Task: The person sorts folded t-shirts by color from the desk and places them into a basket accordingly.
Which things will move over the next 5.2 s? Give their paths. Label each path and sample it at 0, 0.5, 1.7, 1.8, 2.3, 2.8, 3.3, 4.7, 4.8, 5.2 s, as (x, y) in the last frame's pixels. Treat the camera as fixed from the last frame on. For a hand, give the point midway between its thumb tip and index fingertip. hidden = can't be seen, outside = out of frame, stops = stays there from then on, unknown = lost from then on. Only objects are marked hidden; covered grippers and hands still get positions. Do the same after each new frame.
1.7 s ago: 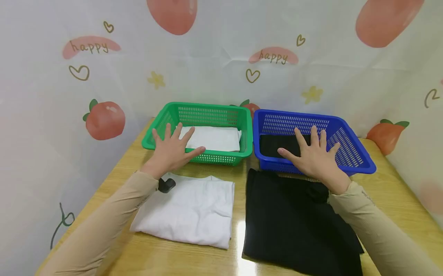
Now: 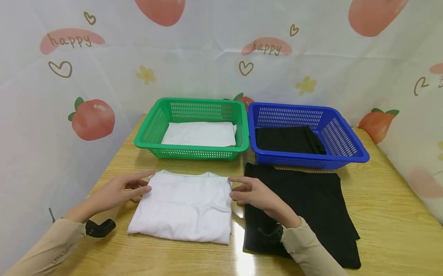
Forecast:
folded white t-shirt: (184, 206) (184, 206) (187, 202) (188, 200) (192, 187) (198, 159) (201, 126) (196, 131) stops
left hand: (149, 183) (153, 189) (152, 186) (152, 184) (150, 171) (154, 145) (160, 111) (170, 111) (179, 115) (201, 127)
right hand: (227, 188) (222, 188) (222, 185) (224, 183) (231, 168) (237, 140) (236, 108) (233, 108) (240, 110) (274, 123)

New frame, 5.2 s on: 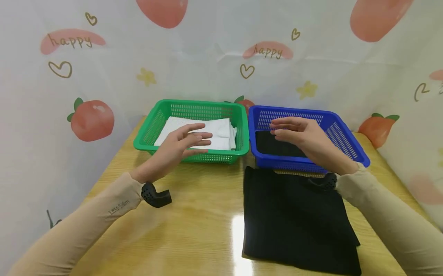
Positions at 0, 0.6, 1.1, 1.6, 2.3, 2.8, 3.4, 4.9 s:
folded black t-shirt: (298, 219) (298, 219) (298, 219) (298, 219) (298, 219) (298, 218) (299, 219) (302, 202)
left hand: (201, 130) (235, 178) (243, 184) (250, 187) (256, 192) (263, 195) (263, 196) (258, 186)
right hand: (274, 127) (322, 162) (341, 172) (352, 185) (349, 194) (343, 199) (334, 201) (351, 191)

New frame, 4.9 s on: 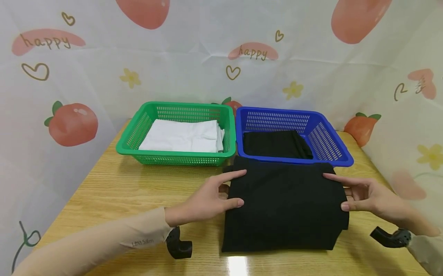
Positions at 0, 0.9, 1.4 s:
folded black t-shirt: (286, 203) (297, 126) (288, 138)
left hand: (243, 188) (259, 104) (256, 122)
right hand: (334, 190) (342, 113) (316, 128)

